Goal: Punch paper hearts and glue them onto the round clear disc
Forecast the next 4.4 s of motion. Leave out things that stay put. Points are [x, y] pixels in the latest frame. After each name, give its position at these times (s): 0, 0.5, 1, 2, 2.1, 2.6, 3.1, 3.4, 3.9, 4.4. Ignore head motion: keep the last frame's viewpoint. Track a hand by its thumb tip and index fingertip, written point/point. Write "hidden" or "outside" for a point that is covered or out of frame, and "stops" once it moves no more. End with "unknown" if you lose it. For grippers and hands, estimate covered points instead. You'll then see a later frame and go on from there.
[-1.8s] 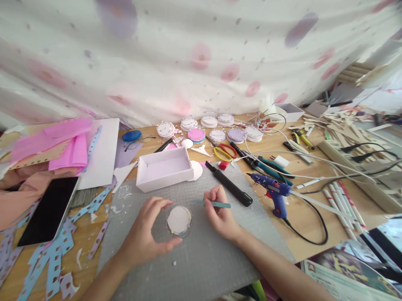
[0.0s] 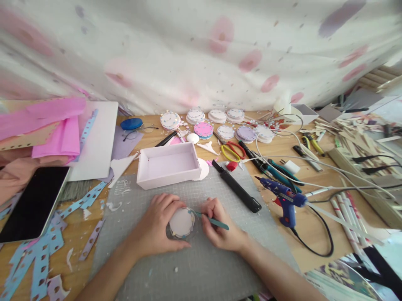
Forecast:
teal tweezers: [212, 221] [211, 220] [209, 222] [223, 207] [220, 205] [218, 216] [213, 229] [211, 237] stops
tiny pale lavender paper heart: [190, 211] [188, 211] [188, 209] [207, 195] [206, 196] [193, 199] [188, 207] [183, 213] [184, 213] [186, 217]
left hand: [186, 243]/[186, 210] [187, 245]/[185, 211] [187, 243]/[185, 211] [188, 247]/[187, 210] [189, 257]/[188, 208] [172, 207]/[180, 205] [174, 207]/[180, 206] [180, 215]/[184, 216] [178, 213]/[184, 218] [181, 216]/[185, 222]
right hand: [203, 218]/[209, 219] [202, 218]/[208, 219] [203, 220]/[208, 222] [216, 202]/[222, 206] [214, 202]/[220, 206] [211, 209]/[219, 217] [204, 224]/[216, 233] [202, 232]/[217, 244] [206, 236]/[221, 243] [206, 236]/[216, 245]

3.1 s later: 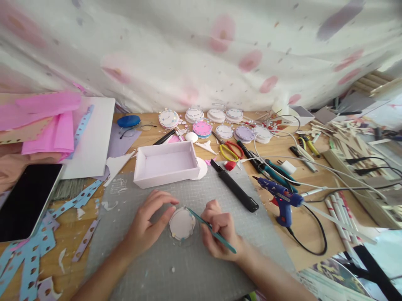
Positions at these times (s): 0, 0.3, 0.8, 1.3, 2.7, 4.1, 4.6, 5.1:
teal tweezers: [212, 230] [210, 237] [214, 237] [212, 239] [166, 244] [156, 242] [161, 240] [161, 240]
blue hot glue gun: [281, 195] [281, 195] [281, 195] [281, 195] [281, 195] [277, 184] [213, 189] [209, 192]
tiny pale lavender paper heart: [186, 207] [181, 213] [182, 213] [184, 217] [163, 202] [166, 201] [172, 202] [173, 203]
left hand: [172, 207]/[179, 206] [178, 215]/[182, 216] [177, 214]/[182, 218] [179, 216]/[184, 222] [166, 213]/[169, 231] [163, 210]/[159, 230] [169, 213]/[164, 233] [169, 214]/[162, 233]
right hand: [202, 225]/[214, 234] [200, 233]/[216, 245] [205, 236]/[220, 244] [204, 237]/[215, 246] [184, 253]/[177, 248] [254, 190]/[269, 199] [211, 196]/[214, 194] [211, 200]/[209, 192]

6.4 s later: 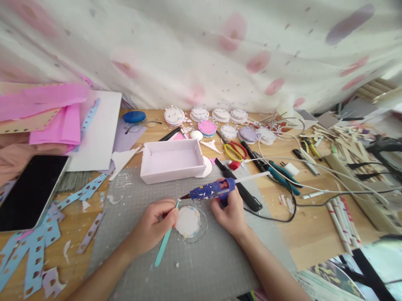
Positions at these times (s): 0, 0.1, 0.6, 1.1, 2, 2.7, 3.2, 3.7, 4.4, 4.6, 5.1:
teal tweezers: [166, 235] [166, 237] [166, 235] [166, 236] [159, 240] [220, 242] [221, 234] [221, 196] [213, 196] [211, 199] [211, 200]
blue hot glue gun: [214, 190] [214, 191] [214, 190] [215, 192] [282, 190] stops
tiny pale lavender paper heart: [178, 199] [178, 201] [178, 199] [179, 200] [171, 199] [214, 195] hidden hidden [192, 200] [187, 200] [188, 199]
left hand: [175, 211]/[169, 229] [175, 210]/[168, 229] [175, 210]/[168, 229] [175, 210]/[168, 229] [169, 210]/[162, 231] [215, 207]/[213, 230] [210, 195]/[199, 218] [186, 239]/[183, 206] [184, 227]/[185, 204] stops
right hand: [216, 199]/[214, 190] [216, 199]/[214, 190] [217, 199]/[214, 189] [216, 198]/[215, 189] [273, 197]/[278, 195] [238, 239]/[244, 242] [209, 211]/[209, 222] [209, 194]/[213, 195] [204, 195]/[208, 197] [201, 199]/[205, 198] [201, 202]/[205, 200]

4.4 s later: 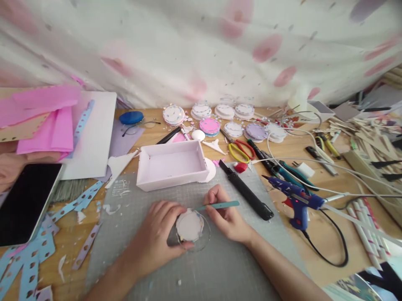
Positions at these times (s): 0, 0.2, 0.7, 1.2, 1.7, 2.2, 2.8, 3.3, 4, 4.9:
teal tweezers: [218, 206] [215, 208] [216, 210] [218, 209] [215, 210] [215, 209] [231, 193] [234, 194] [235, 193] [290, 211]
round clear disc with white center and paper hearts: [190, 227] [189, 226] [190, 225] [190, 225] [190, 226] [190, 226] [193, 233] [197, 239] [210, 264] [210, 264]
pale pink box of paper hearts: [172, 165] [172, 165] [172, 165] [172, 165] [172, 165] [172, 165] [172, 165] [172, 165] [172, 165] [175, 175]
left hand: [186, 238]/[187, 213] [187, 238]/[187, 213] [187, 236]/[187, 212] [187, 236]/[187, 212] [187, 236]/[186, 212] [185, 235]/[187, 213] [185, 238]/[187, 210] [186, 235]/[188, 217] [156, 199]/[156, 178] [173, 219]/[162, 195]
right hand: [207, 205]/[212, 206] [204, 209]/[209, 208] [204, 212]/[209, 210] [205, 211]/[211, 209] [204, 214]/[209, 211] [204, 214]/[209, 211] [221, 193]/[227, 192] [224, 194]/[229, 193] [228, 192]/[231, 193] [282, 202]/[281, 204]

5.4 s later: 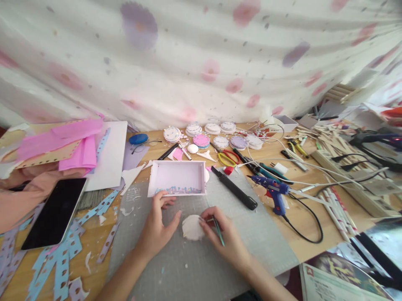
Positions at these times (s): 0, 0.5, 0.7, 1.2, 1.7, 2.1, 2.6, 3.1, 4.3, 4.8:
teal tweezers: [217, 229] [245, 207] [221, 208] [188, 196] [183, 196] [203, 186] [203, 201] [205, 201] [190, 217] [176, 231]
round clear disc with white center and paper hearts: [193, 228] [197, 243] stops
pale pink box of paper hearts: [177, 179] [180, 184] [181, 185] [182, 185] [182, 185] [180, 180] [171, 170] stops
tiny cream paper heart: hidden hidden hidden hidden hidden [180, 183] [180, 201] [181, 201] [176, 198] [171, 196]
left hand: [176, 210]/[169, 193] [171, 211]/[168, 205] [172, 213]/[170, 208] [172, 215]/[172, 208] [171, 215]/[172, 207] [172, 214]/[170, 196] [177, 203]/[179, 202] [178, 203]/[181, 206] [185, 207]/[183, 226] [174, 210]/[175, 225]
right hand: [203, 222]/[203, 221] [231, 198]/[232, 191] [208, 202]/[206, 195] [181, 199]/[177, 198] [179, 196]/[175, 201] [197, 187]/[194, 187] [198, 202]/[197, 202] [198, 203]/[197, 201] [200, 227]/[184, 228] [275, 199]/[284, 196]

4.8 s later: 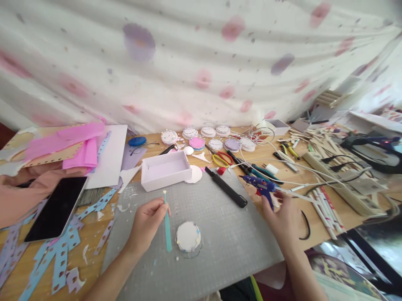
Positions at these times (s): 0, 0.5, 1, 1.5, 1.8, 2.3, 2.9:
teal tweezers: [167, 224] [173, 218] [172, 223] stops
blue hot glue gun: [261, 186] [254, 178] [212, 186] [210, 189] [209, 189] [209, 189] [233, 183]
tiny cream paper heart: [165, 192] [175, 191] [179, 196] stops
left hand: [167, 205]/[167, 219] [180, 200]/[175, 210] [175, 208]/[166, 217] stops
right hand: [264, 197]/[273, 195] [241, 186]/[250, 189] [212, 194]/[215, 194] [211, 197]/[213, 198] [211, 198]/[213, 198] [211, 199]/[212, 198] [227, 189]/[233, 187]

